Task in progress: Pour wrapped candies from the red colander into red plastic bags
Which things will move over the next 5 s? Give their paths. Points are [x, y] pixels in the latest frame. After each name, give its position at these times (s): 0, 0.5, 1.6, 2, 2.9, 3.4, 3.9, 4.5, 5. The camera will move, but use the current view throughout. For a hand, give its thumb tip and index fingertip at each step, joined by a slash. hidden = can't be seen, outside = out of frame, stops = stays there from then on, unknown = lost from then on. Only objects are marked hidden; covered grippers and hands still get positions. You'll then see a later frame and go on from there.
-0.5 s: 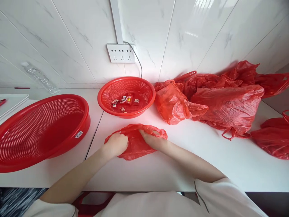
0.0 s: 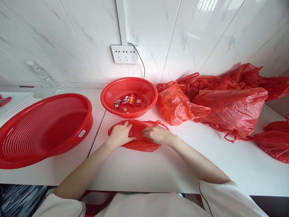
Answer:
red plastic bag: [139, 136] [141, 134] [140, 130] stops
red plastic colander: [129, 97] [129, 97] [135, 89] [144, 87] [131, 87] [132, 87] [137, 88] [133, 86] [130, 86]
dark red candy with white characters: hidden hidden hidden hidden [145, 109] [143, 115] [138, 136] stops
left hand: [136, 138]/[132, 126] [133, 132]/[133, 126] [127, 120]/[127, 115] [130, 121]/[130, 116] [125, 118]/[124, 115] [125, 119]/[125, 114] [128, 120]/[128, 114] [127, 119]/[126, 114] [125, 118]/[125, 115]

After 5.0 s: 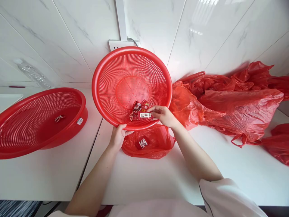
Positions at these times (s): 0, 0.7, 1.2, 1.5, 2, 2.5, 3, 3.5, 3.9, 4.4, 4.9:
red plastic colander: [132, 89] [138, 89] [136, 91] [135, 87] [136, 88] [150, 91] [136, 86] [136, 86] [137, 87] [136, 88] [153, 91]
red candy with white label: [145, 116] [153, 142] stops
small red and gold candy: hidden hidden [146, 113] [146, 116] [148, 132] [147, 133] [147, 135] [147, 135] [147, 135] hidden hidden
red and white patterned candy: hidden hidden hidden hidden hidden [143, 117] [147, 112] [148, 106] [146, 108] [143, 133] hidden
red LOVE candy packet: hidden hidden hidden hidden hidden hidden [139, 108] [139, 108] [139, 108] [139, 108] [146, 116]
left hand: [127, 124]/[127, 119] [130, 125]/[130, 119] [129, 124]/[130, 119] [128, 124]/[128, 116] [129, 124]/[129, 116] [134, 128]/[134, 122] [128, 124]/[128, 118] [129, 124]/[129, 118] [129, 124]/[129, 118] [129, 124]/[129, 119] [134, 128]/[136, 124]
right hand: [151, 114]/[147, 113] [147, 120]/[140, 117] [148, 118]/[142, 117] [150, 114]/[146, 111] [148, 122]/[143, 123] [141, 119]/[138, 117] [149, 110]/[147, 112] [155, 103]/[147, 105] [154, 104]/[146, 107] [144, 130]/[139, 123] [149, 118]/[150, 112]

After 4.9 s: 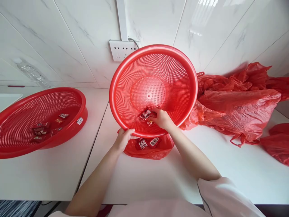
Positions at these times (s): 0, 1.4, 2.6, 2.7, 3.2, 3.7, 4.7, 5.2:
red plastic colander: [154, 91] [135, 87] [152, 88] [147, 88] [124, 85] [123, 96] [129, 85] [88, 102]
red plastic colander with white sticker: [42, 121] [42, 121] [42, 121] [42, 121] [42, 121] [42, 121] [42, 120] [82, 110]
red LOVE candy packet: [147, 116] [152, 107] [152, 141] stops
red and gold wrapped candy: hidden hidden [155, 109] [155, 108] [149, 111] [138, 140] stops
left hand: [135, 128]/[136, 124] [127, 123]/[127, 117] [133, 127]/[135, 124] [132, 126]/[133, 122] [122, 120]/[121, 115] [118, 120]/[123, 118] [93, 122]/[79, 120] unknown
right hand: [149, 118]/[150, 112] [153, 105]/[151, 103] [154, 112]/[155, 107] [151, 112]/[152, 109] [152, 112]/[149, 114] [148, 126]/[149, 127] [159, 108]/[160, 102] [154, 120]/[154, 111]

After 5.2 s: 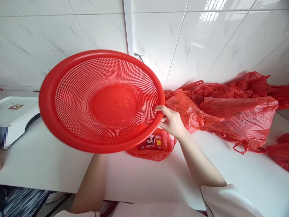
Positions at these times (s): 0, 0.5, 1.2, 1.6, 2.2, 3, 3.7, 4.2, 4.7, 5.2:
red plastic bag: [151, 146] [151, 146] [151, 146] [151, 146] [152, 144] [157, 125] [155, 135] [156, 131] [151, 139] [146, 138]
red plastic colander: [103, 101] [32, 165] [39, 135] [50, 131] stops
red plastic colander with white sticker: [95, 110] [121, 105] [122, 105] [124, 102] stops
right hand: [154, 121]/[154, 113] [100, 151]/[97, 141] [87, 147]/[83, 126] [164, 127]/[165, 122] [173, 122]/[181, 127] [194, 95]/[189, 98] [155, 120]/[156, 115] [170, 107]/[174, 94] [159, 117]/[155, 110] [157, 130]/[156, 129]

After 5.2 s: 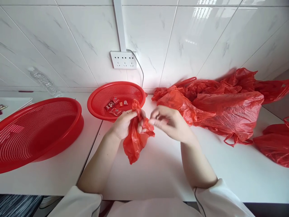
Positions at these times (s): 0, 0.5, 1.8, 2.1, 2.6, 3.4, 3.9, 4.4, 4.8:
red plastic bag: [136, 136] [148, 135] [155, 132] [155, 134] [282, 132] [272, 124] stops
red plastic bag: [159, 93] [159, 93] [159, 93] [159, 93] [159, 93] [159, 93] [157, 94] [150, 103] [148, 109]
left hand: [140, 110]/[144, 116] [144, 116]/[148, 120] [139, 116]/[141, 118] [139, 116]/[140, 117] [134, 118]/[135, 118] [132, 122]/[132, 121] [131, 123]/[133, 123] [144, 120]/[132, 96] [133, 116]/[130, 120]
right hand: [150, 127]/[148, 127] [146, 111]/[139, 112] [175, 123]/[171, 119] [163, 137]/[156, 131] outside [186, 92]/[183, 90] [156, 95]/[157, 95] [161, 106]/[160, 104] [179, 103]/[178, 102]

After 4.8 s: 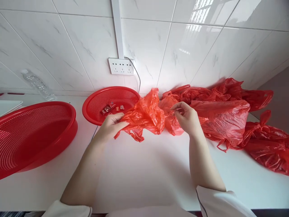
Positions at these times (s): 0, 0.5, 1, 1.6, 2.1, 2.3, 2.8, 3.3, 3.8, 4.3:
red plastic bag: [144, 116] [145, 131] [138, 133] [136, 130] [150, 125] [149, 124] [148, 134] [144, 135] [140, 139] [140, 140]
left hand: [130, 123]/[126, 128] [135, 132]/[134, 129] [137, 126]/[134, 127] [114, 123]/[108, 124] [142, 131]/[143, 135] [145, 132]/[146, 131] [131, 145]/[134, 141] [132, 142]/[128, 142] [136, 137]/[137, 139] [125, 146]/[130, 136]
right hand: [175, 111]/[173, 110] [164, 112]/[161, 112] [152, 126]/[149, 116] [171, 129]/[171, 128] [170, 127]/[170, 127] [169, 126]/[169, 123] [175, 119]/[173, 116] [157, 136]/[154, 132] [146, 134]/[142, 136] [157, 143]/[150, 141]

